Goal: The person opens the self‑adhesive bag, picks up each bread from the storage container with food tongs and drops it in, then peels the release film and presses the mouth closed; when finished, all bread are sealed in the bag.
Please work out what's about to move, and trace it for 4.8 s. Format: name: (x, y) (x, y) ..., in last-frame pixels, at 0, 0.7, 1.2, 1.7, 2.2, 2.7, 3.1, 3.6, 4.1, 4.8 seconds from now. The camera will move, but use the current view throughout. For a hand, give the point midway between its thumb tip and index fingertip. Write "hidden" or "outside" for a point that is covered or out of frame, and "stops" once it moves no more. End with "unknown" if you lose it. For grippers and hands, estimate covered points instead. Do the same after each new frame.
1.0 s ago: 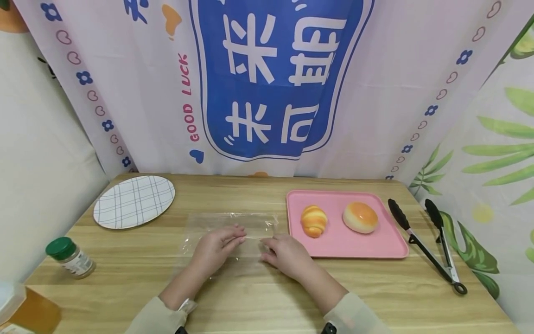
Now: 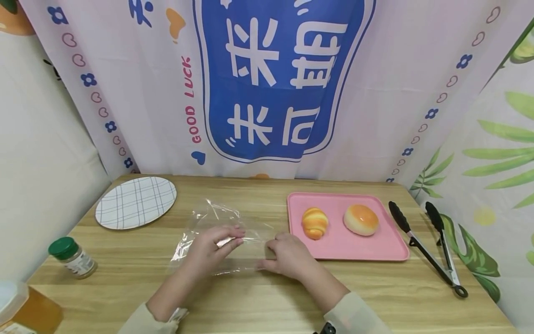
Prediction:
clear self-adhesive plastic bag: (227, 241) (237, 247) (238, 246) (237, 246) (237, 245) (235, 245) (235, 247) stops
round bread bun: (361, 220) (361, 220) (361, 220) (361, 220) (361, 220) (361, 220) (354, 210) (303, 233) (278, 249) (249, 254)
black and steel food tongs: (432, 249) (432, 249) (428, 241) (429, 241) (411, 251) (408, 251) (402, 243) (358, 248) (333, 252) (299, 252)
right hand: (257, 261) (333, 221) (422, 235) (423, 239) (402, 248) (396, 248) (392, 243) (353, 249) (326, 252) (292, 253)

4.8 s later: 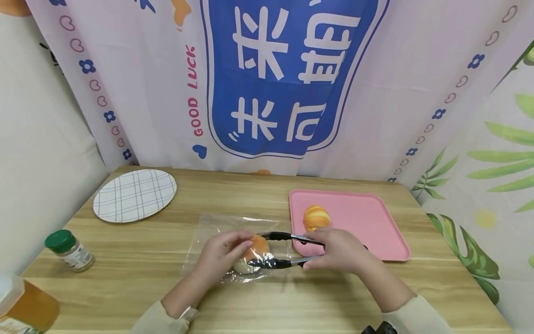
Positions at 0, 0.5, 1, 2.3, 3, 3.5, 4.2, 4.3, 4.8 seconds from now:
round bread bun: (252, 252) (244, 253) (246, 252) (213, 252) (208, 247) stops
black and steel food tongs: (304, 251) (292, 253) (290, 252) (277, 254) (273, 254) (275, 254) (314, 250) (321, 249) (362, 234)
right hand: (295, 251) (286, 252) (285, 252) (272, 255) (267, 254) (269, 252) (305, 248) (313, 248) (355, 234)

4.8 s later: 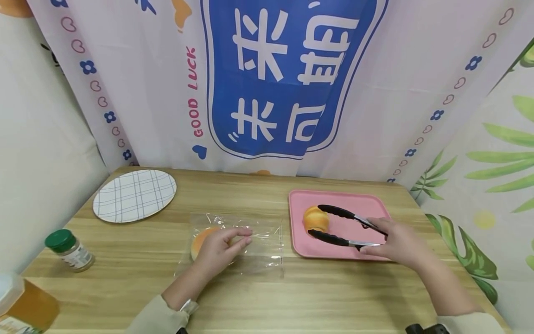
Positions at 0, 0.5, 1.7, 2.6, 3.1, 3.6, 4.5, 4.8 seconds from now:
striped croissant: (315, 221) (316, 222) (300, 235) (277, 248) (274, 249) (263, 250) (249, 249) (249, 249)
black and steel food tongs: (361, 234) (364, 234) (354, 246) (330, 249) (326, 251) (315, 251) (297, 253) (297, 253)
right hand: (354, 235) (357, 233) (348, 247) (323, 250) (318, 251) (307, 254) (290, 254) (291, 253)

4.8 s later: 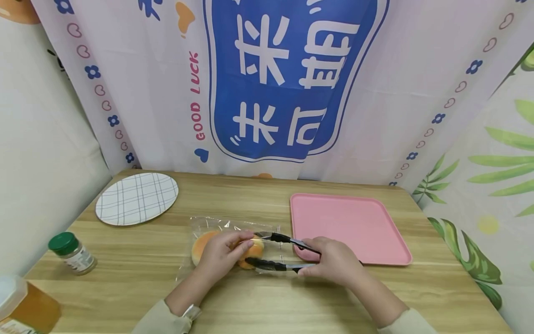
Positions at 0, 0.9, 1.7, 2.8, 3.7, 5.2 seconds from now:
round bread bun: (207, 248) (207, 248) (207, 248) (207, 248) (211, 254) (222, 259)
striped croissant: (250, 252) (254, 252) (254, 252) (254, 252) (258, 246) (253, 236)
black and steel food tongs: (299, 256) (370, 242) (435, 247) stops
left hand: (246, 240) (247, 239) (246, 240) (248, 238) (250, 231) (241, 209)
right hand: (293, 256) (365, 241) (433, 241) (366, 231) (264, 256) (270, 249)

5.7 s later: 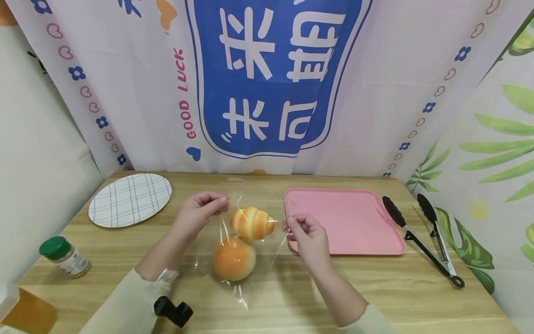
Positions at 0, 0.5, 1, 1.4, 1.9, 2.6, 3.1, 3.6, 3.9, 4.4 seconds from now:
clear self-adhesive plastic bag: (246, 238) (256, 220) (262, 224) (261, 230) (261, 230) (262, 232) (262, 229) (259, 229) stops
round bread bun: (234, 260) (249, 241) (259, 246) (256, 247) (257, 248) stops
striped croissant: (253, 224) (259, 224) (265, 219) (263, 222) (264, 229) (266, 233) (267, 227) (264, 228) hidden hidden
left hand: (221, 200) (224, 204) (217, 206) (212, 212) (217, 207) (216, 213) (220, 202) (223, 202) stops
right hand: (281, 219) (285, 207) (299, 202) (296, 209) (296, 206) (301, 209) (303, 197) (268, 199) (227, 202) (223, 199)

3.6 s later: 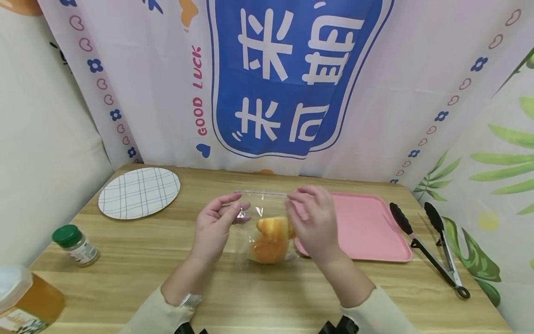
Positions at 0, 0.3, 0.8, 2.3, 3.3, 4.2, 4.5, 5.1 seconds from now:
thin release film strip: hidden hidden hidden (251, 195) (269, 196) (308, 194) (319, 192) (342, 194)
right hand: (280, 199) (240, 200) (236, 197) (244, 196) (273, 194) (321, 192) (334, 192) (365, 193)

